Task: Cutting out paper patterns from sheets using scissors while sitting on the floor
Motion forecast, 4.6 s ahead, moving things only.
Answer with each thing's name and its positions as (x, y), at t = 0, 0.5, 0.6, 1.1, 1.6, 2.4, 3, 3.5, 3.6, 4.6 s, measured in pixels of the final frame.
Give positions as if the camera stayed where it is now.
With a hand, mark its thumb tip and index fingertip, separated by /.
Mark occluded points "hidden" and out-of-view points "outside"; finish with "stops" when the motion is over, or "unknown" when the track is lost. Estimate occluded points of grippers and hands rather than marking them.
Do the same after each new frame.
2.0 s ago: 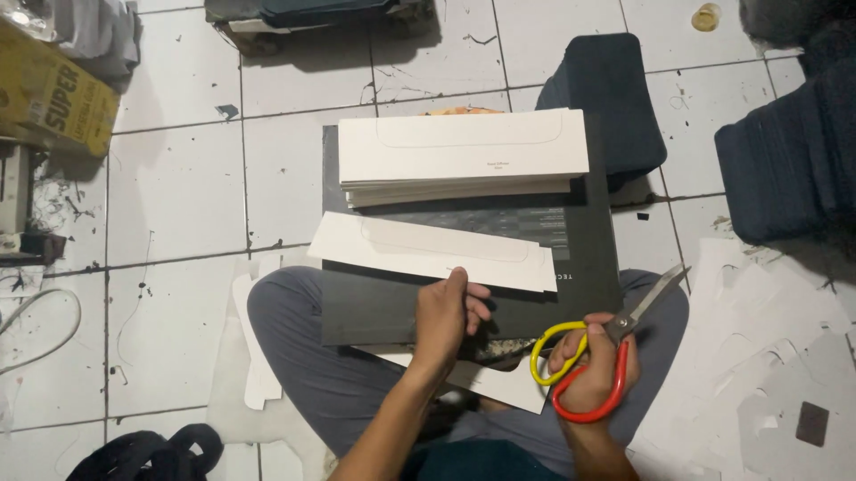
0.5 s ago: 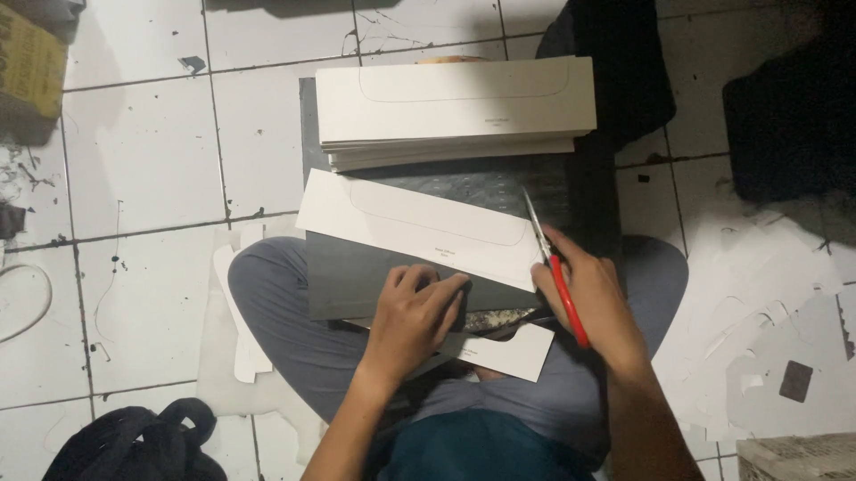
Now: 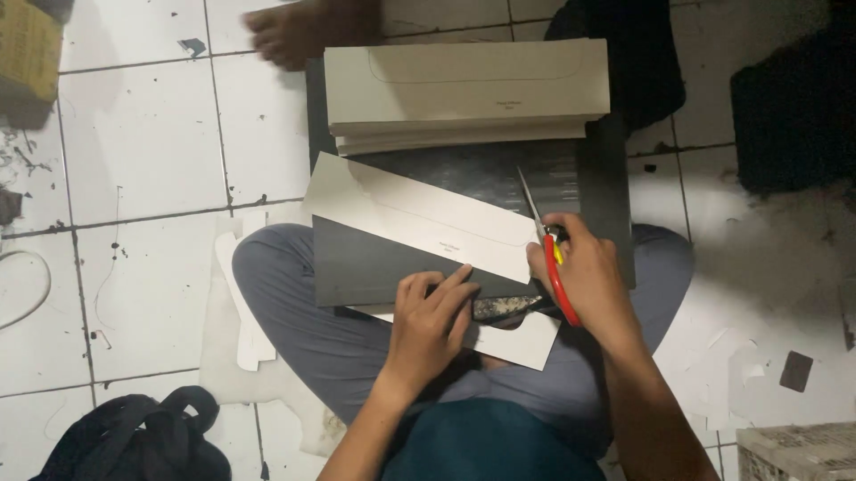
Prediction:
scissors with red and yellow handles: (548, 247) (575, 301) (558, 326) (603, 307) (588, 314) (538, 326) (538, 326) (539, 324) (539, 324) (529, 324)
white card sheet with traced pattern: (421, 220) (441, 252) (431, 248) (482, 328) (444, 285) (417, 260) (405, 274) (405, 271) (403, 270) (394, 260)
left hand: (468, 298)/(478, 286) (421, 313)/(418, 300) (406, 309)/(409, 285) (421, 334)/(439, 309) (491, 333)/(471, 295) (483, 265)/(494, 297) (484, 277)/(495, 294) (483, 275)/(494, 289) (481, 274)/(495, 291) (470, 275)/(478, 299)
right hand: (525, 254)/(539, 227) (555, 311)/(549, 302) (541, 338)/(534, 340) (594, 294)/(574, 289) (574, 281)/(565, 292) (512, 323)/(499, 310) (514, 328)/(501, 313) (520, 320)/(504, 316) (520, 321)/(503, 317) (516, 326)/(499, 339)

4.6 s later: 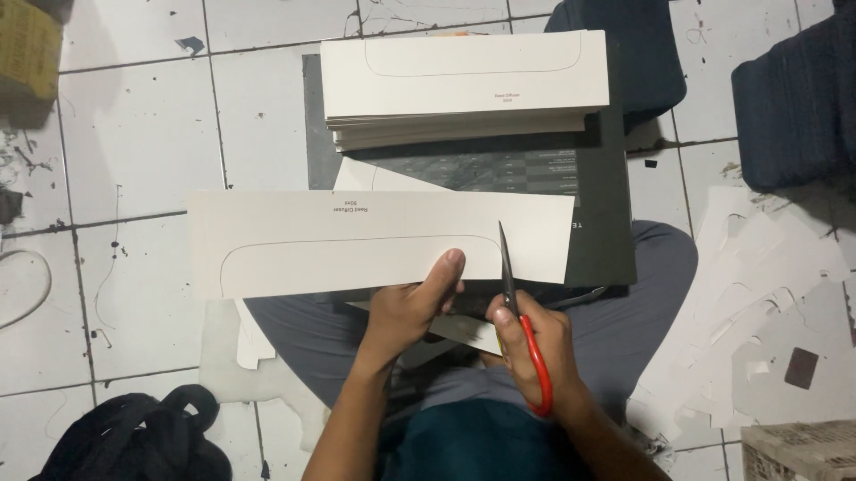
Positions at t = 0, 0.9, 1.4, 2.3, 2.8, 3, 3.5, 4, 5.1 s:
scissors with red and yellow handles: (515, 307) (492, 319) (490, 319) (487, 327) (484, 330) (484, 331) (484, 340) (476, 340) (493, 343)
white card sheet with traced pattern: (381, 246) (376, 197) (373, 195) (386, 170) (397, 167) (406, 170) (407, 182) (408, 183) (438, 216)
left hand: (456, 260)/(464, 283) (452, 260)/(451, 284) (451, 261)/(450, 293) (447, 264)/(438, 289) (445, 269)/(435, 296) (444, 272)/(430, 297) (435, 276)/(421, 303) (420, 246)/(424, 263) (441, 265)/(449, 278)
right hand: (502, 309)/(486, 323) (482, 314)/(461, 327) (479, 317)/(466, 332) (477, 325)/(459, 334) (475, 331)/(458, 345) (477, 333)/(460, 349) (466, 341)/(464, 356) (459, 341)/(458, 359) (471, 338)/(474, 352)

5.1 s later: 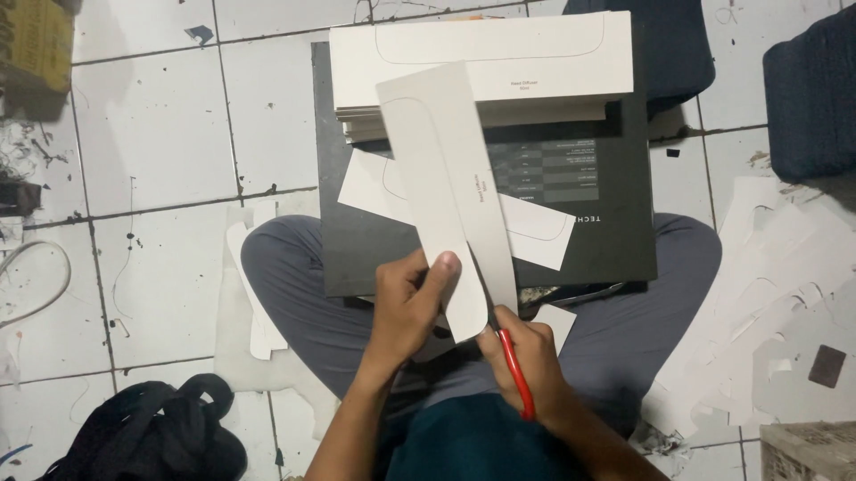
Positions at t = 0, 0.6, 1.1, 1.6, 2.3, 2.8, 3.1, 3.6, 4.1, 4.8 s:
scissors with red and yellow handles: (503, 337) (508, 332) (513, 343) (508, 358) (508, 337) (510, 342) (506, 327) (510, 323) (518, 314) (522, 314)
white card sheet with traced pattern: (448, 207) (455, 249) (454, 249) (441, 274) (477, 304) (472, 302) (481, 334) (488, 340) (498, 347) (484, 353)
left hand: (451, 258)/(458, 271) (452, 259)/(455, 286) (452, 260)/(453, 286) (411, 237)/(420, 265) (449, 257)/(451, 284) (441, 251)/(446, 282) (448, 252)/(444, 286) (459, 260)/(453, 294) (473, 269)/(467, 301) (481, 278)/(467, 308)
right hand: (481, 331)/(483, 345) (477, 339)/(475, 332) (476, 336)/(475, 330) (471, 351)/(479, 350) (480, 341)/(480, 338) (477, 335)/(483, 341) (480, 332)/(477, 322) (482, 323)/(482, 317) (488, 320)/(487, 310) (507, 315)/(493, 318)

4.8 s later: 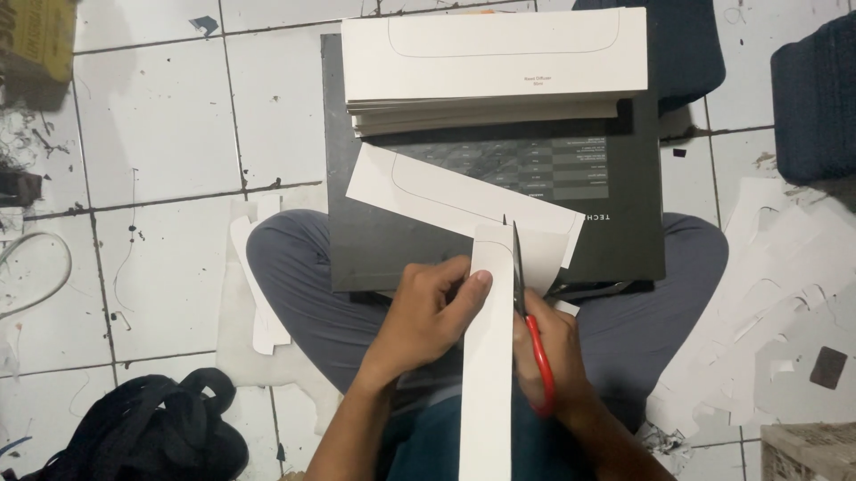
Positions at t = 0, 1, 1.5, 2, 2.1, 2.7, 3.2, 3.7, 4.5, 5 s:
scissors with red and yellow handles: (527, 315) (549, 299) (545, 300) (538, 307) (539, 308) (541, 311) (541, 316) stops
white card sheet with traced pattern: (490, 354) (485, 311) (453, 322) (431, 332) (438, 346) (426, 339) (409, 322) (392, 309) (394, 322) (400, 325)
left hand: (487, 278)/(473, 309) (517, 313)/(519, 273) (498, 272)/(509, 293) (510, 266)/(512, 294) (513, 270)/(514, 290) (511, 267)/(513, 292) (503, 270)/(493, 296) (492, 266)/(483, 293) (501, 277)/(482, 297) (498, 276)/(486, 301)
right hand: (512, 316)/(498, 319) (534, 293)/(515, 306) (528, 294)/(507, 303) (520, 302)/(504, 306) (520, 303)/(506, 309) (522, 305)/(506, 312) (522, 311)/(508, 322) stops

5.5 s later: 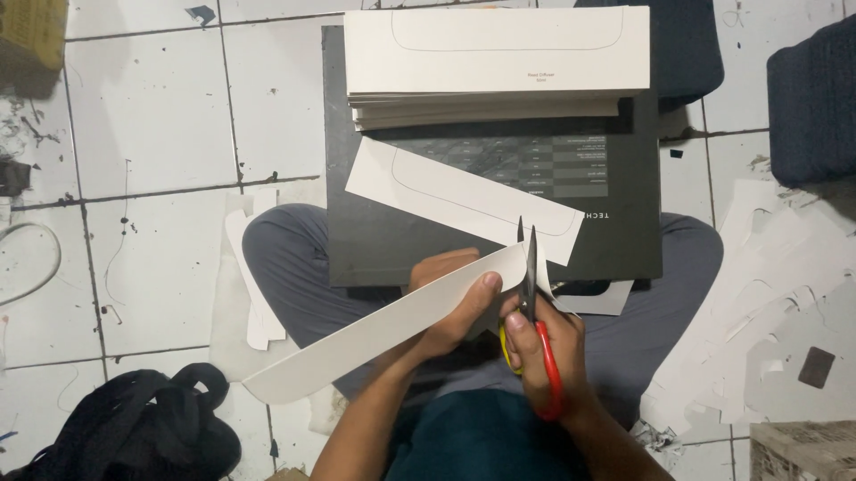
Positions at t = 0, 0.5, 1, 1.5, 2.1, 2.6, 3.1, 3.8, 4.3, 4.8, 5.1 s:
scissors with red and yellow handles: (531, 318) (529, 318) (527, 318) (538, 300) (449, 302) (469, 296) (574, 287) (563, 290) (541, 304) (552, 299) (527, 308)
white card sheet with traced pattern: (389, 325) (378, 314) (374, 303) (372, 287) (325, 216) (245, 275) stops
white card sheet with traced pattern: (464, 199) (464, 199) (464, 199) (464, 199) (464, 199) (464, 199) (465, 201) (404, 180) (428, 220) (378, 253) (387, 264)
left hand: (495, 279)/(481, 304) (487, 278)/(477, 303) (484, 274)/(473, 299) (467, 281)/(466, 290) (268, 292)/(276, 287) (217, 338)/(191, 335) (474, 235)/(469, 189) (417, 213)/(410, 204) (476, 263)/(475, 271) (444, 255)/(459, 257) (464, 266)/(475, 266)
right hand: (515, 316)/(499, 324) (513, 316)/(499, 331) (511, 316)/(500, 328) (522, 302)/(502, 284) (426, 310)/(426, 314) (452, 295)/(447, 304) (555, 279)/(547, 284) (555, 290)/(530, 265) (520, 273)/(520, 323) (545, 311)/(515, 280) (512, 311)/(491, 292)

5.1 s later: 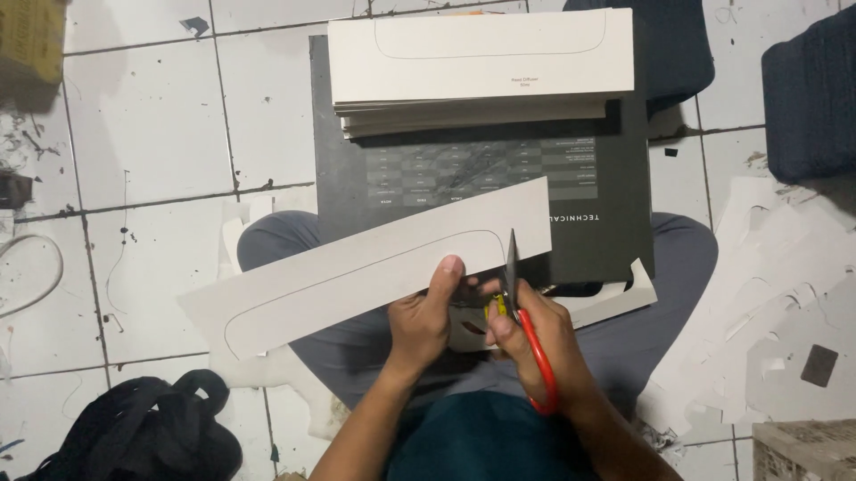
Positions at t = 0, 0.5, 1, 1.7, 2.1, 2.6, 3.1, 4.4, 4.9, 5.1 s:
scissors with red and yellow handles: (515, 310) (519, 307) (519, 306) (517, 303) (517, 303) (514, 307) (476, 320) (483, 305) (480, 310) (480, 311)
white card sheet with traced pattern: (374, 267) (379, 272) (381, 274) (381, 271) (376, 268) (373, 260) (342, 189) (345, 164) (351, 148) (357, 144)
left hand: (452, 268)/(464, 268) (457, 274)/(466, 269) (460, 272)/(470, 272) (458, 269)/(471, 273) (455, 267)/(470, 270) (453, 263)/(461, 277) (434, 241)/(436, 269) (446, 245)/(439, 277) (440, 247)/(439, 264) (439, 246)/(432, 270)
right hand: (499, 313)/(480, 293) (501, 310)/(483, 292) (500, 311)/(481, 297) (502, 304)/(485, 305) (501, 305)/(486, 312) (501, 308)/(485, 317) (472, 320)/(439, 321) (479, 300)/(453, 308) (472, 305)/(450, 313) (472, 308)/(450, 317)

